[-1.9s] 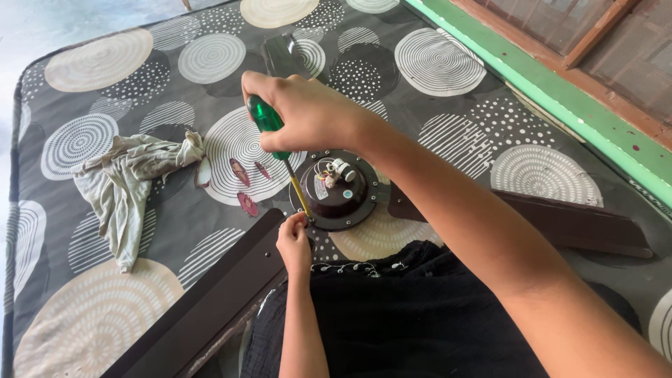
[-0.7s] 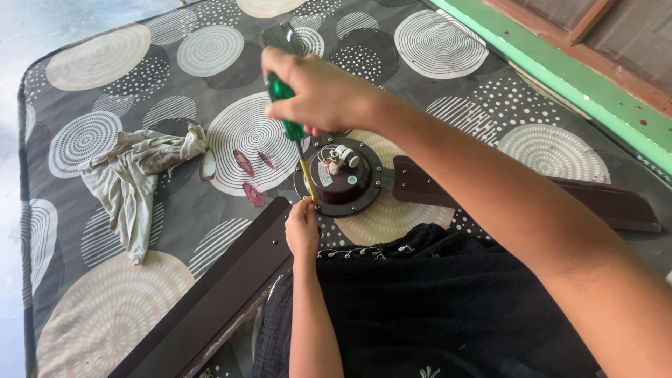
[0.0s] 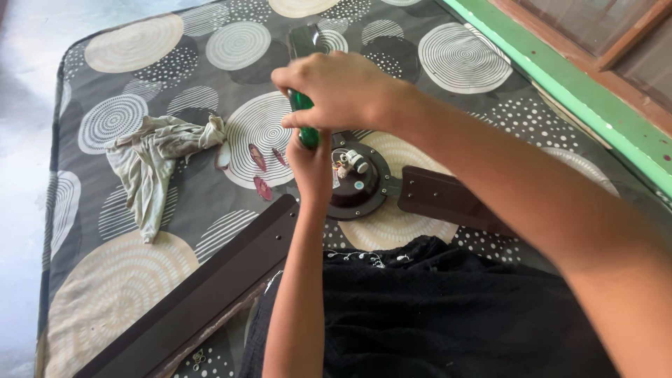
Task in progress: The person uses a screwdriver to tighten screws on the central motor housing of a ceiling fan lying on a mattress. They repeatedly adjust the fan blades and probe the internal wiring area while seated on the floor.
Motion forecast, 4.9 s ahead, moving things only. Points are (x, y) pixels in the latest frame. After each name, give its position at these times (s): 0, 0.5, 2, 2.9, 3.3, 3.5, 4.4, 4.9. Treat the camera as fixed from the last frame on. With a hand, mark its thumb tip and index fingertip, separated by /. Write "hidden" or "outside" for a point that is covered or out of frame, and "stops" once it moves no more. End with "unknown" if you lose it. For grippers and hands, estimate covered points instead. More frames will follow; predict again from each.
green-handled screwdriver with yellow shaft: (310, 145) (315, 134) hidden (314, 131) (322, 106) (327, 112) (316, 142) (320, 119)
left hand: (328, 119)/(326, 126) (335, 117)/(331, 141) (339, 93)/(333, 94) (339, 116)/(331, 94) (338, 95)/(324, 89) (344, 94)/(333, 94) (332, 125)/(329, 141) (341, 132)/(333, 143)
right hand: (285, 128)/(301, 93) (290, 28)/(304, 91) (330, 28)/(321, 51) (281, 30)/(307, 76) (313, 11)/(310, 59) (303, 7)/(326, 58) (257, 63)/(290, 94) (284, 77)/(303, 74)

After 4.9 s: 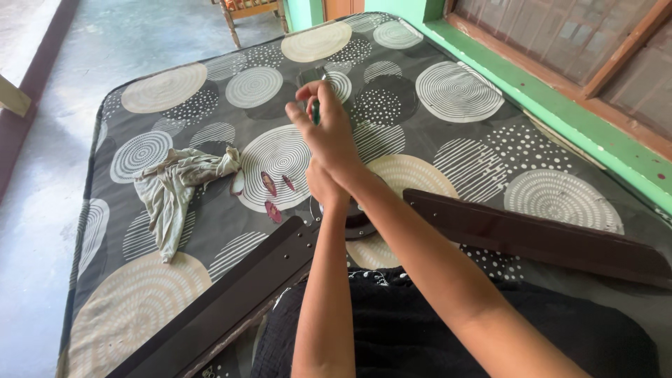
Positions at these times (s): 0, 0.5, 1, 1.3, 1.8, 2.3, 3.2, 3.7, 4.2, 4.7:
green-handled screwdriver with yellow shaft: (319, 142) (316, 164) (320, 159) (325, 161) (329, 158) (391, 176) (418, 268) stops
left hand: (340, 155)/(333, 165) (323, 154)/(328, 174) (328, 148)/(334, 170) (336, 151)/(337, 178) (341, 153)/(343, 174) (324, 232)/(321, 220) (337, 222)/(326, 229) (335, 224)/(328, 216) (333, 224)/(326, 224) (334, 225)/(325, 227)
right hand: (285, 105)/(301, 103) (274, 112)/(297, 115) (322, 131)/(303, 127) (321, 130)/(305, 127) (308, 120)/(299, 88) (430, 151)/(428, 136) (479, 271)/(482, 270) (478, 273)/(481, 269) (476, 279)/(480, 268) (477, 281)/(479, 267)

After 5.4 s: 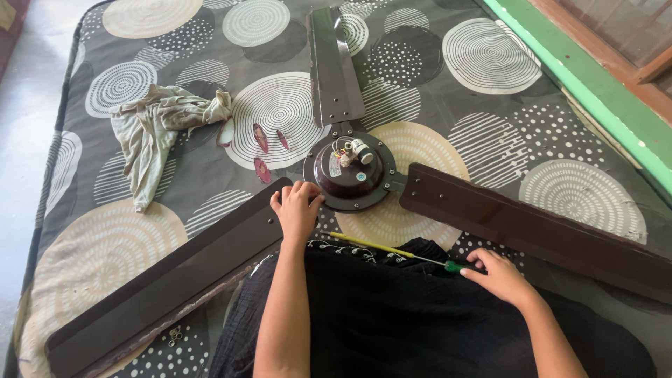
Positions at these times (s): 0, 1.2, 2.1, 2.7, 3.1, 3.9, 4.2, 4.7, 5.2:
small metal screw: hidden hidden (289, 229) hidden hidden (195, 299) (195, 294) hidden hidden
left hand: (322, 198)/(317, 193) (319, 192)/(309, 194) (288, 214)/(295, 236) (167, 330)/(168, 338) (154, 346)/(150, 342) (188, 298)/(188, 289) (190, 301)/(185, 288) (188, 309)/(189, 293) (267, 228)/(275, 217)
right hand: (463, 272)/(469, 261) (472, 245)/(485, 260) (296, 239)/(286, 219) (198, 295)/(193, 291) (186, 318)/(183, 308) (201, 297)/(197, 293) (199, 292)/(196, 282) (200, 295)/(199, 288) (282, 215)/(279, 213)

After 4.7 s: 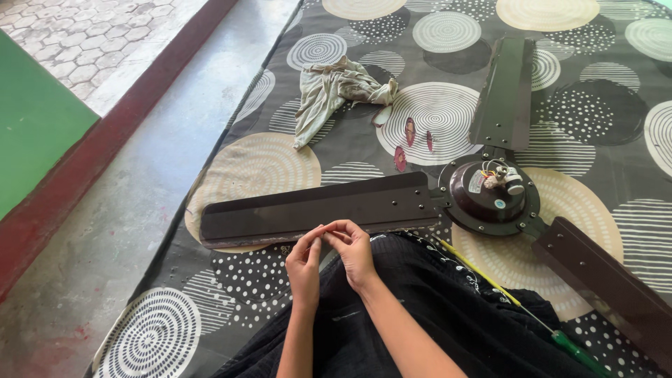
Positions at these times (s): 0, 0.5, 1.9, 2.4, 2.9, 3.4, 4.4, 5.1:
left hand: (318, 239)/(323, 228) (412, 208)/(420, 203) (406, 229)/(435, 237) (405, 228)/(432, 235) stops
right hand: (327, 234)/(329, 228) (427, 204)/(424, 201) (443, 204)/(451, 205) (447, 200)/(451, 201) (450, 198)/(450, 195) (453, 209)/(453, 200) (446, 211)/(457, 202) (452, 206)/(454, 204)

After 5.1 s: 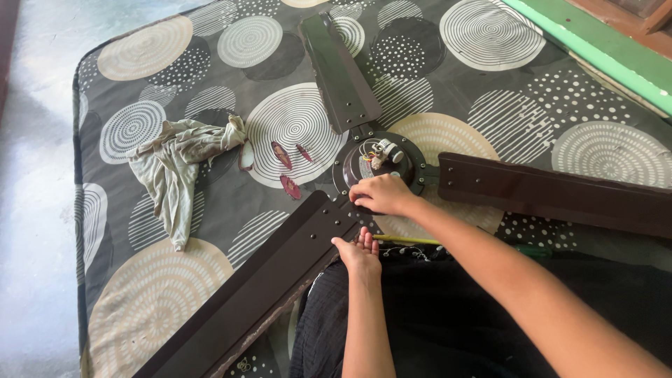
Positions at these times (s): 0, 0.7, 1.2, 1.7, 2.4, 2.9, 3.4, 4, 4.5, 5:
left hand: (332, 239)/(360, 229) (366, 223)/(374, 238) (372, 226)/(360, 204) (375, 220)/(358, 208) (359, 205)/(359, 201) (367, 206)/(357, 205) (346, 206)/(352, 219) (347, 204)/(353, 205) stops
right hand: (357, 203)/(357, 200) (350, 206)/(359, 195) (375, 211)/(363, 197) (375, 210)/(360, 199) (365, 209)/(360, 197) (358, 201)/(363, 198) (365, 208)/(359, 194) (356, 202)/(360, 200) stops

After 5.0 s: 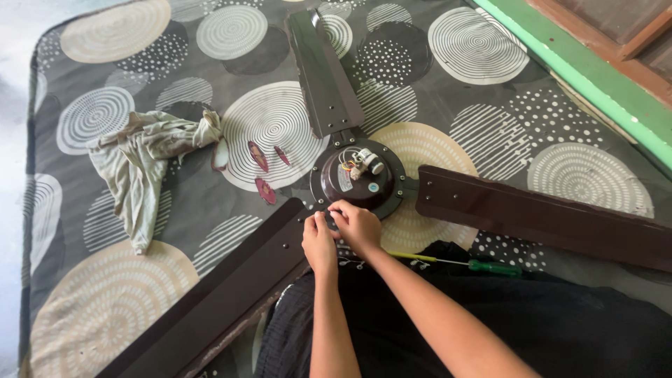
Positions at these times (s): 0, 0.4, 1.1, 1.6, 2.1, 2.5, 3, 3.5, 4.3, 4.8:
green-handled screwdriver with yellow shaft: (439, 260) (439, 260) (439, 260) (439, 260) (439, 260) (439, 260) (444, 262) (454, 264) (520, 281) (356, 282)
left hand: (318, 213)/(323, 216) (319, 211)/(325, 214) (316, 215)/(320, 213) (317, 216)/(322, 214) (322, 215)/(327, 213) (330, 213)/(332, 211) (333, 219)/(331, 217) (339, 226)/(334, 223) (271, 250)/(275, 240) (195, 297)/(196, 283)
right hand: (332, 213)/(333, 209) (331, 211)/(334, 207) (329, 211)/(337, 210) (333, 212)/(337, 210) (332, 211)/(340, 212) (387, 252)/(377, 238) (485, 273)/(482, 262) (507, 286)/(507, 272) (531, 330)/(515, 340) (396, 308)/(406, 295)

